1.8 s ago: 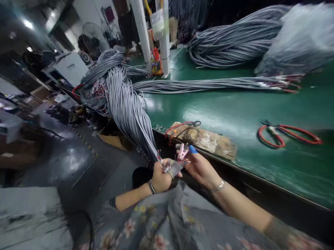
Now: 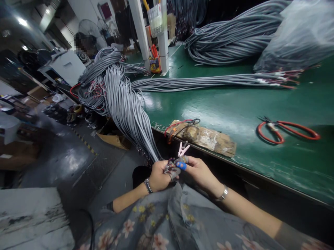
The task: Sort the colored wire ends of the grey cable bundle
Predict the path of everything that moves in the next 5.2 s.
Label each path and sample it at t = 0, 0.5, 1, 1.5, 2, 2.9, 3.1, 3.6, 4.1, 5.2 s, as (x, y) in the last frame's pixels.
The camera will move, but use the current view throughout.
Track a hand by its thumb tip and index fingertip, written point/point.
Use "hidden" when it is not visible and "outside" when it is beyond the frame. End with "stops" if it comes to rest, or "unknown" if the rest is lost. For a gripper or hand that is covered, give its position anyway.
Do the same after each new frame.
left hand: (182, 170)/(177, 177) (179, 161)/(177, 173) (180, 161)/(180, 170) (184, 172)/(178, 178) (180, 164)/(178, 173) (174, 161)/(173, 172) (178, 165)/(174, 175) (179, 172)/(173, 176) (180, 171)/(173, 175) (175, 163)/(172, 173)
right hand: (176, 165)/(177, 165) (186, 148)/(180, 153) (187, 144)/(176, 148) (179, 163)/(178, 164) (181, 167)/(180, 164) (175, 162)/(175, 164) (173, 162)/(174, 163) (172, 162)/(173, 165) (170, 166)/(174, 165) (174, 163)/(177, 166)

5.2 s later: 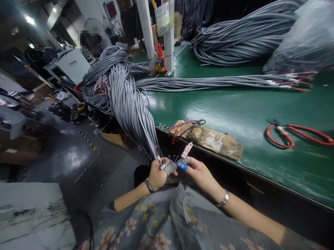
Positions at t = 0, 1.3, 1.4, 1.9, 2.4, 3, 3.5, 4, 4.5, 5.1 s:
left hand: (179, 163)/(176, 173) (187, 161)/(181, 172) (187, 162)/(181, 173) (183, 163)/(180, 175) (184, 161)/(181, 173) (186, 161)/(182, 171) (186, 161)/(181, 169) (182, 165)/(177, 173) (185, 175)/(177, 177) (186, 174)/(178, 176)
right hand: (178, 164)/(180, 167) (192, 144)/(179, 146) (192, 143)/(180, 146) (190, 144)/(183, 147) (188, 145)/(183, 147) (193, 144)/(184, 150) (191, 143)/(181, 146) (191, 158)/(181, 160) (178, 171)/(179, 170) (179, 167)/(179, 167)

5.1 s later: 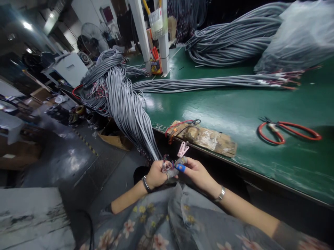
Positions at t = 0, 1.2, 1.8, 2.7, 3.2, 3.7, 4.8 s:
left hand: (183, 173)/(176, 176) (180, 167)/(175, 174) (180, 171)/(175, 174) (178, 164)/(174, 175) (179, 164)/(174, 174) (184, 161)/(179, 170) (184, 160)/(180, 170)
right hand: (175, 166)/(176, 166) (173, 161)/(174, 163) (174, 160)/(173, 163) (175, 163)/(176, 165) (186, 149)/(179, 155) unknown

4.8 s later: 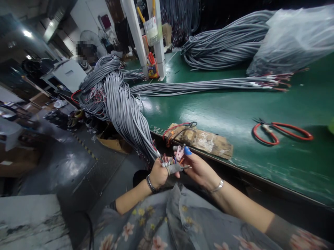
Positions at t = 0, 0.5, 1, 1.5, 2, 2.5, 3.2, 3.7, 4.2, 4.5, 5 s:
left hand: (181, 164)/(179, 173) (181, 167)/(176, 177) (178, 164)/(176, 176) (177, 162)/(176, 175) (178, 162)/(176, 175) (179, 165)/(176, 176) (179, 163)/(176, 173) (178, 164)/(175, 175) (178, 168)/(174, 177) (182, 172)/(175, 177) (177, 165)/(176, 177)
right hand: (182, 148)/(176, 154) (185, 146)/(177, 151) (182, 149)/(180, 156) (182, 147)/(175, 150) (182, 147)/(175, 151) (182, 147)/(176, 150) (185, 147)/(175, 148) (183, 146)/(178, 150) (174, 166)/(174, 165) (174, 166)/(175, 166) (177, 161)/(176, 164)

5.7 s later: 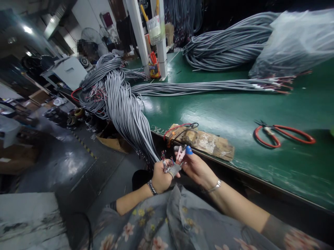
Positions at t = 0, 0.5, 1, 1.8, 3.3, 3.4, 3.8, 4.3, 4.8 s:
left hand: (182, 164)/(179, 176) (176, 163)/(176, 173) (177, 162)/(176, 172) (182, 176)/(176, 181) (181, 163)/(178, 175) stops
right hand: (185, 146)/(175, 150) (184, 148)/(178, 150) (184, 146)/(178, 149) (176, 169)/(176, 167) unknown

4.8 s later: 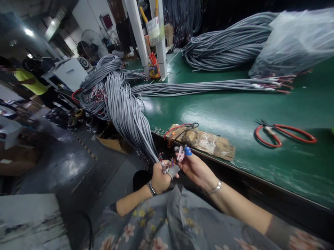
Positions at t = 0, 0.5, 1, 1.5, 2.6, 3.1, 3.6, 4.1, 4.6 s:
left hand: (181, 166)/(177, 174) (178, 168)/(175, 180) (179, 172)/(173, 180) (176, 167)/(172, 176) (178, 168)/(175, 179) (179, 170)/(173, 178) (175, 163)/(175, 174) (178, 162)/(176, 173) (176, 165)/(174, 175)
right hand: (183, 147)/(178, 151) (184, 161)/(177, 165) (174, 168)/(177, 169) (179, 159)/(182, 162) (174, 163)/(176, 164) (173, 165)/(177, 167) (188, 148)/(178, 155) (186, 147)/(181, 155) (178, 164)/(178, 168)

